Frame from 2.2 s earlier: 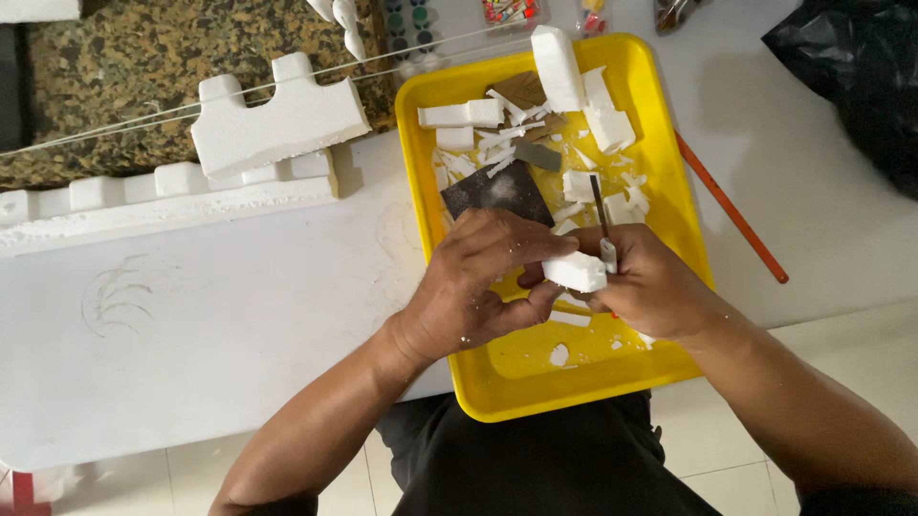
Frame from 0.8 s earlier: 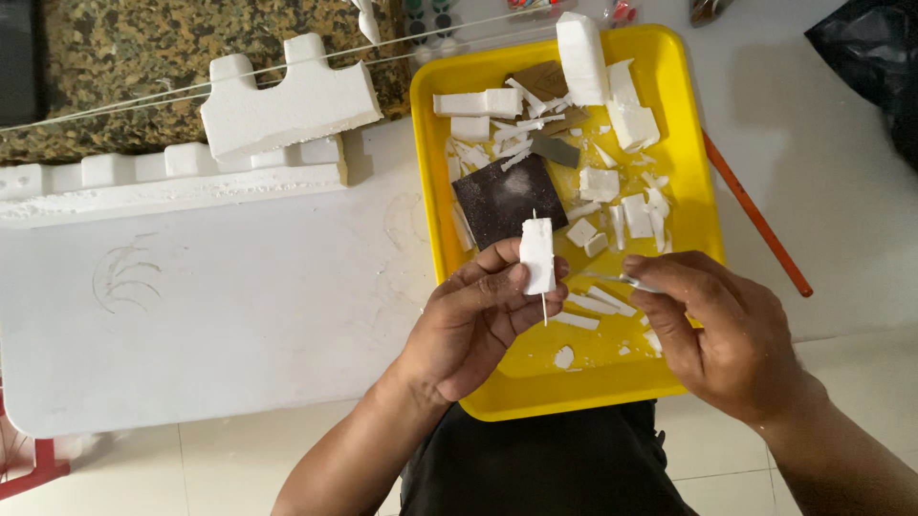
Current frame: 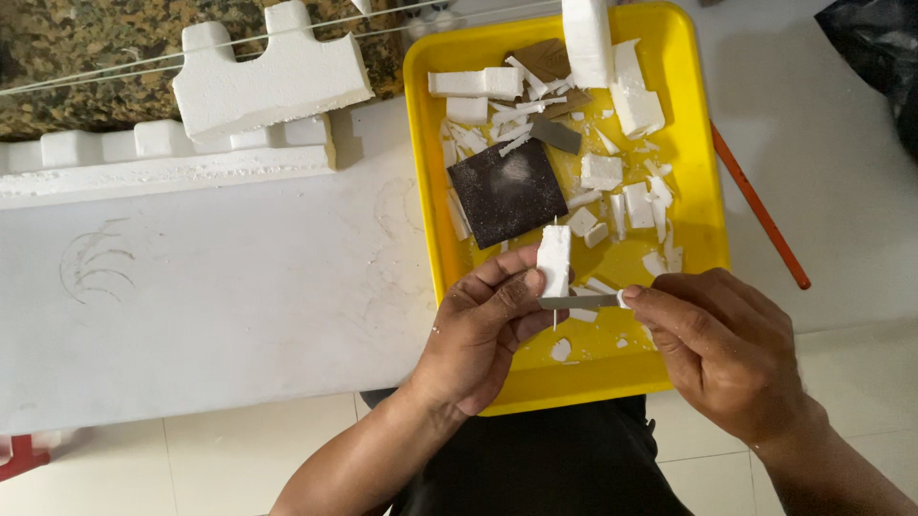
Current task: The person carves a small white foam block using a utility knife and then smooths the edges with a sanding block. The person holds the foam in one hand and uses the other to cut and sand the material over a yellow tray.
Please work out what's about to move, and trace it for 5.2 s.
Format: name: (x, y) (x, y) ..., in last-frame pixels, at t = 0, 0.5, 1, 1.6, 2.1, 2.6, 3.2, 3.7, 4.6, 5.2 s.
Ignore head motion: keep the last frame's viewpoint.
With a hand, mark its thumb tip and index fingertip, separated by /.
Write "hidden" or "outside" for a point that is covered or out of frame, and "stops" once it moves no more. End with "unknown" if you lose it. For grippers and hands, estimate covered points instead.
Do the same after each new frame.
small white foam block on a stick: (554, 262) (557, 263) (564, 264) (564, 266) (566, 274) (561, 275) (552, 275) (552, 277) (555, 276) (588, 282)
white and red utility knife: (628, 298) (625, 294) (594, 293) (606, 283) (610, 273) (598, 265) (613, 256) (600, 253) (603, 243) (659, 270)
left hand: (536, 278)/(548, 255) (541, 283)/(552, 256) (552, 286)/(558, 260) (547, 285)/(553, 260) (555, 294)/(561, 256) (553, 293)/(554, 256) (539, 286)/(541, 249) (546, 287)/(549, 255) (546, 283)/(544, 262) (578, 304)/(574, 272)
right hand: (643, 313)/(630, 293) (645, 303)/(624, 289) (618, 308)/(600, 288) (627, 286)/(609, 274) (629, 283)/(612, 266) (622, 279)/(604, 261) (626, 265)/(614, 250) (618, 261)/(604, 243) (615, 254)/(602, 237) (590, 301)/(602, 281)

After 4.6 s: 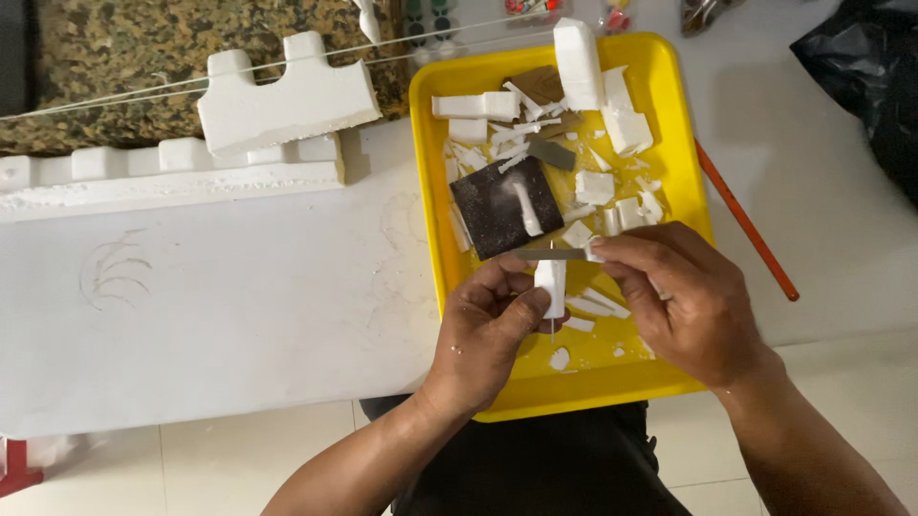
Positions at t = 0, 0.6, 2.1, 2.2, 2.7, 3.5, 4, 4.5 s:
small white foam block on a stick: (551, 285) (582, 289) (562, 292) (558, 294) (562, 298) (570, 307) (578, 316) (565, 306)
white and red utility knife: (595, 252) (648, 277) (590, 309) (599, 299) (603, 290) (610, 281) (603, 284) (646, 237)
left hand: (542, 292)/(541, 272) (572, 309)/(568, 279) (543, 303)/(563, 276) (539, 304)/(558, 280) (543, 304)/(559, 282) (553, 316)/(562, 290) (563, 322)/(567, 293) (551, 312)/(555, 284)
right hand: (607, 262)/(594, 246) (584, 307)/(595, 288) (595, 322)/(594, 301) (598, 311)/(600, 292) (602, 295)/(605, 279) (610, 286)/(611, 271) (606, 291)/(608, 278) (636, 262)/(623, 251)

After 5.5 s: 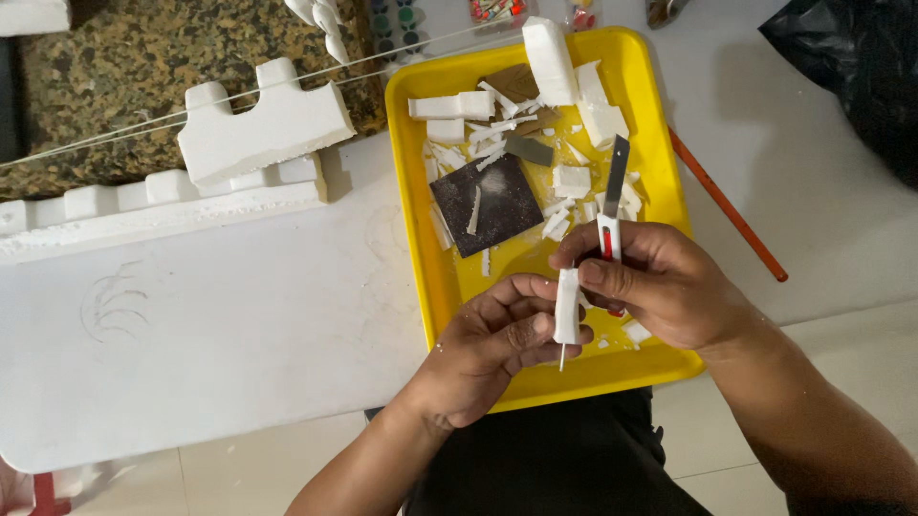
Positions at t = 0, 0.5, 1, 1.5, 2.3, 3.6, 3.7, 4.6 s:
small white foam block on a stick: (567, 305) (542, 275) (544, 277) (537, 276) (551, 274) (552, 273) (552, 273) (558, 279)
white and red utility knife: (608, 234) (603, 306) (583, 308) (588, 292) (582, 301) (603, 284) (585, 293) (602, 266)
left hand: (544, 323)/(558, 293) (531, 299)/(538, 275) (533, 297)/(537, 277) (526, 294)/(531, 274) (540, 291)/(549, 274) (540, 289)/(541, 272) (544, 292)/(545, 274) (547, 298)/(543, 274)
right hand: (582, 272)/(559, 263) (611, 302)/(605, 294) (581, 316)/(590, 300) (587, 302)/(592, 286) (585, 308)/(593, 298) (602, 289)/(602, 278) (589, 297)/(595, 287) (601, 275)/(599, 267)

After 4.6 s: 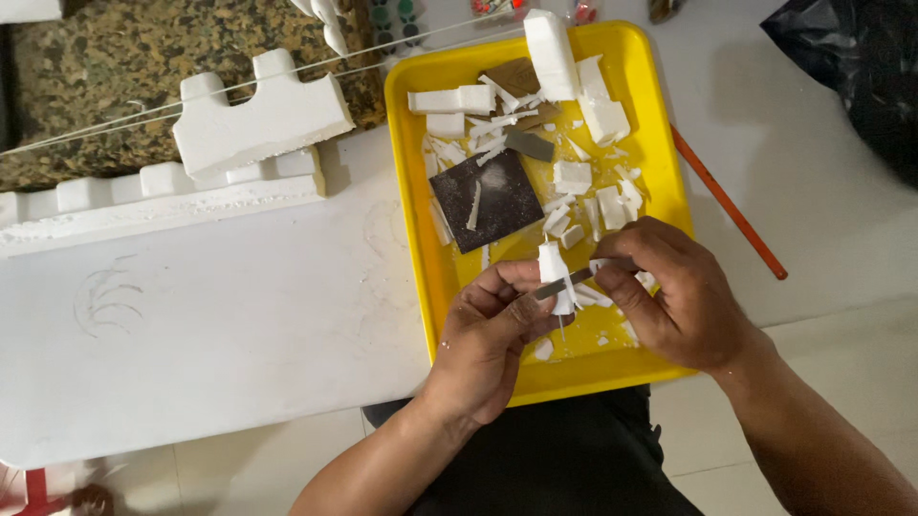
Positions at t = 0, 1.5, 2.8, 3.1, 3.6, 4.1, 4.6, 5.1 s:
small white foam block on a stick: (556, 278) (524, 254) (564, 263) (558, 277) (539, 257) (528, 259) stops
white and red utility knife: (601, 265) (626, 270) (637, 215) (617, 216) (585, 274) (596, 261) (578, 264) (550, 246)
left hand: (545, 297)/(541, 273) (526, 283)/(517, 251) (530, 267)/(558, 259) (547, 289)/(562, 255) (526, 268)/(545, 240) (512, 261)/(530, 230) (514, 263)/(529, 237) (520, 265)/(529, 238)
right hand: (600, 274)/(598, 266) (569, 294)/(579, 288) (595, 247)/(571, 225) (579, 262)/(549, 210) (568, 273)/(558, 237) (614, 282)/(601, 250) (615, 284)/(574, 255) (589, 267)/(551, 241)

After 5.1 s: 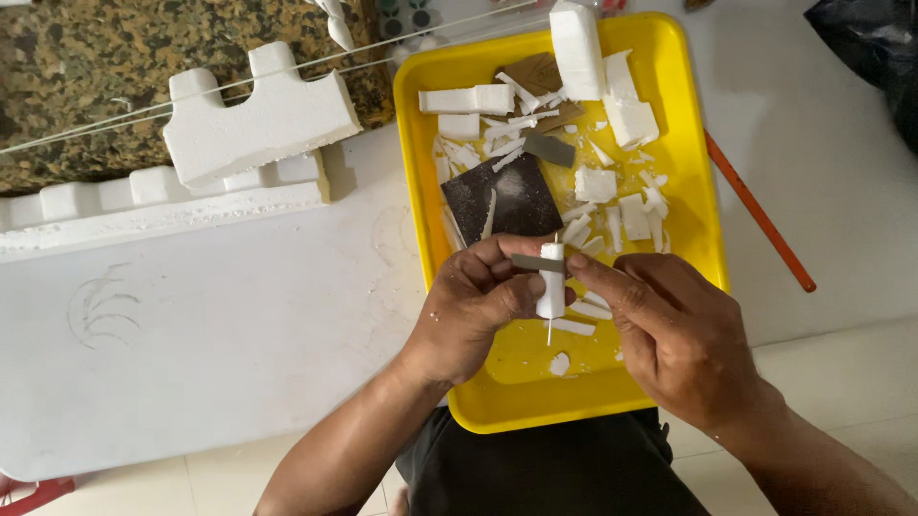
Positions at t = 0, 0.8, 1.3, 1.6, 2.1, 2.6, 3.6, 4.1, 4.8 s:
small white foam block on a stick: (551, 281) (545, 276) (563, 273) (564, 279) (550, 301) (557, 303) (553, 300) (562, 308) (560, 306)
white and red utility knife: (579, 268) (583, 259) (634, 250) (642, 256) (619, 259) (583, 268) (601, 277) (598, 280) (604, 288)
left hand: (548, 290)/(557, 259) (536, 278)/(545, 248) (560, 296)/(554, 268) (560, 301)/(563, 273) (537, 309)/(551, 261) (546, 315)/(548, 281) (542, 308)/(542, 273) (548, 315)/(551, 282) (556, 310)/(555, 278)
right hand: (621, 291)/(583, 265) (620, 282)/(576, 252) (581, 287)/(582, 262) (591, 276)/(588, 280) (620, 277)/(589, 265) (587, 282)/(575, 252) (608, 294)/(592, 268) (602, 297)/(589, 270) (609, 289)/(591, 279)

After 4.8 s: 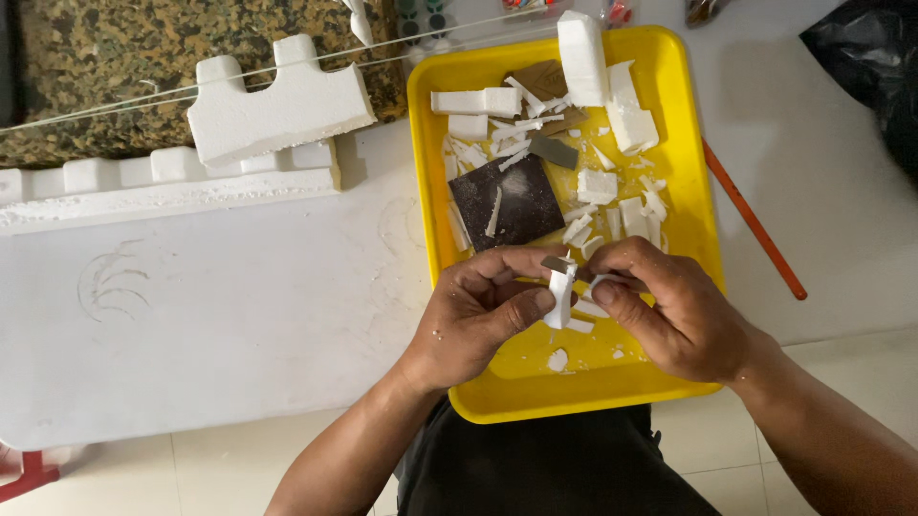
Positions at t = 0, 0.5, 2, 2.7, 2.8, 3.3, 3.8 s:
small white foam block on a stick: (559, 295) (560, 297) (577, 288) (582, 294) (585, 287) (561, 295) (556, 305)
white and red utility knife: (602, 281) (607, 287) (600, 258) (651, 280) (655, 281) (645, 264) (640, 272)
left hand: (556, 299)/(556, 269) (559, 304)/(563, 272) (557, 282)/(562, 240) (585, 307)/(585, 269) (584, 308)/(583, 266) (548, 292)/(567, 268) (550, 299)/(565, 274)
right hand: (608, 282)/(590, 273) (611, 289)/(591, 281) (596, 263)/(587, 246) (587, 296)/(582, 272) (589, 294)/(585, 272) (641, 271)/(632, 258) (637, 279)/(626, 271)

